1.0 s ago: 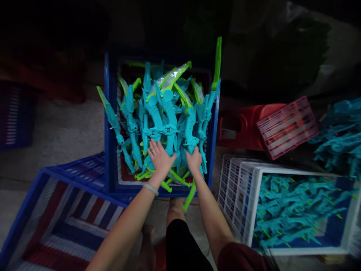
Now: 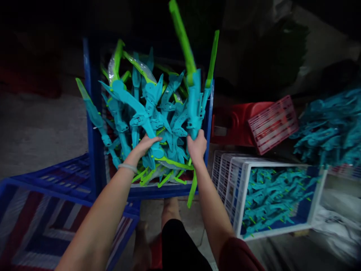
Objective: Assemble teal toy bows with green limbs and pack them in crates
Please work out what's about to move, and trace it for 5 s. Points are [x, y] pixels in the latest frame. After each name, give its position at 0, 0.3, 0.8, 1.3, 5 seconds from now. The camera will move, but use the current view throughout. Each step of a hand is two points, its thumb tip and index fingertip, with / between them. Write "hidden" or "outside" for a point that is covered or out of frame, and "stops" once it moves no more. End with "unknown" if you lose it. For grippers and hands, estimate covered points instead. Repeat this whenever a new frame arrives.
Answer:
teal toy bow with green limbs: [141, 120] [136, 124] [112, 187] outside [87, 230]
teal toy bow with green limbs: [155, 117] [153, 120] [151, 164] outside [102, 207]
bunch of teal and green toy bows: [195, 117] [200, 127] [193, 127] [162, 199] [105, 192]
left hand: [164, 138]/[162, 133] [161, 141]/[159, 136] [144, 213]/[143, 202] outside [109, 221]/[107, 223]
right hand: [189, 134]/[193, 134] [191, 138]/[196, 134] [185, 142]/[184, 137] [149, 216]/[161, 187] [108, 202]/[108, 195]

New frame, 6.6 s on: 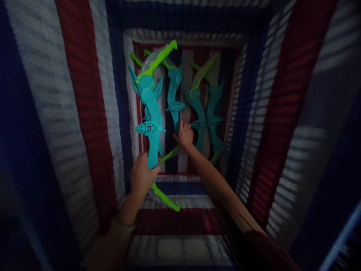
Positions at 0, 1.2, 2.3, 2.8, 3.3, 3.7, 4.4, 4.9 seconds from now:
teal toy bow with green limbs: [151, 129] [159, 114] hidden hidden hidden hidden hidden hidden
teal toy bow with green limbs: [175, 107] [200, 118] hidden hidden hidden hidden hidden hidden
left hand: [156, 164]/[151, 158] [222, 175]/[213, 164] outside outside outside unknown
right hand: [175, 133]/[181, 119] [252, 216]/[247, 195] outside outside outside unknown

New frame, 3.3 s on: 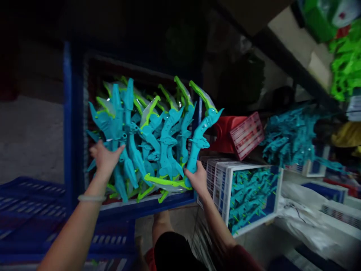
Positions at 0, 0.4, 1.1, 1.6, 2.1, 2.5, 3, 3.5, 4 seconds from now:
teal toy bow with green limbs: [198, 141] [197, 139] [159, 180] [142, 193] [107, 250] [105, 218] [74, 229] [71, 229] outside
left hand: [130, 143]/[116, 135] [173, 198]/[167, 186] [136, 212]/[135, 199] [138, 217]/[131, 207] [129, 231]/[125, 217] outside/[11, 257] [143, 217]/[146, 202] [143, 220]/[141, 201] [153, 261]/[148, 241]
right hand: [186, 167]/[191, 165] [179, 163]/[185, 162] [145, 174]/[144, 169] [147, 192]/[150, 197] outside [187, 152]/[188, 149] [158, 184]/[161, 177] [165, 196]/[167, 183] [165, 217]/[162, 200]

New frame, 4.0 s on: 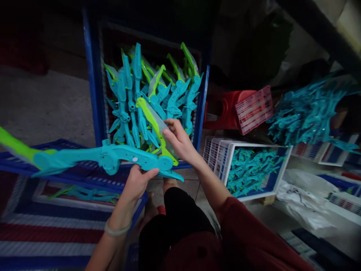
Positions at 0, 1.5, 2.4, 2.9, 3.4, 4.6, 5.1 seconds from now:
teal toy bow with green limbs: [110, 157] [96, 169] [148, 117] [154, 121] [155, 121] outside [65, 248]
bunch of teal and green toy bows: hidden [188, 101] [174, 111] [182, 113] [175, 108] [86, 252] [67, 234]
left hand: [158, 169]/[155, 164] [149, 162]/[147, 161] [158, 140]/[153, 135] [150, 117]/[136, 115] [144, 113]/[141, 113] outside [83, 248]/[84, 248]
right hand: [166, 133]/[165, 129] [180, 104]/[167, 100] [166, 121]/[178, 120] [173, 125]/[177, 122] [164, 123]/[166, 119] [85, 262]/[89, 238] [71, 239]/[76, 229]

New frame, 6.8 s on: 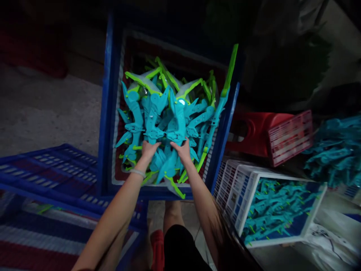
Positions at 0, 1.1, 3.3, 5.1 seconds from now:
bunch of teal and green toy bows: [152, 129] [141, 153] [49, 264] hidden
bunch of teal and green toy bows: [179, 132] [218, 145] [59, 242] hidden
bunch of teal and green toy bows: hidden hidden [94, 239] [199, 136]
left hand: [160, 143]/[153, 139] [156, 175]/[148, 170] outside [193, 142]/[190, 141]
right hand: [171, 142]/[180, 136] [211, 166]/[212, 158] [106, 256]/[107, 250] [204, 139]/[202, 138]

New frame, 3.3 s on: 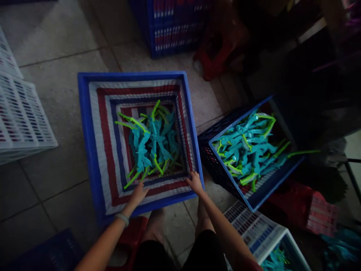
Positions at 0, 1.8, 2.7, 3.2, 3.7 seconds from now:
bunch of teal and green toy bows: [259, 151] [280, 161] outside [258, 165] [186, 141]
left hand: [153, 185]/[151, 183] [271, 161]/[265, 161] [344, 195]/[327, 190] [233, 186]/[219, 174] [170, 151]/[166, 152]
right hand: [186, 176]/[186, 173] [272, 167]/[264, 167] [360, 204]/[330, 191] [250, 183]/[227, 163] [194, 159]/[195, 154]

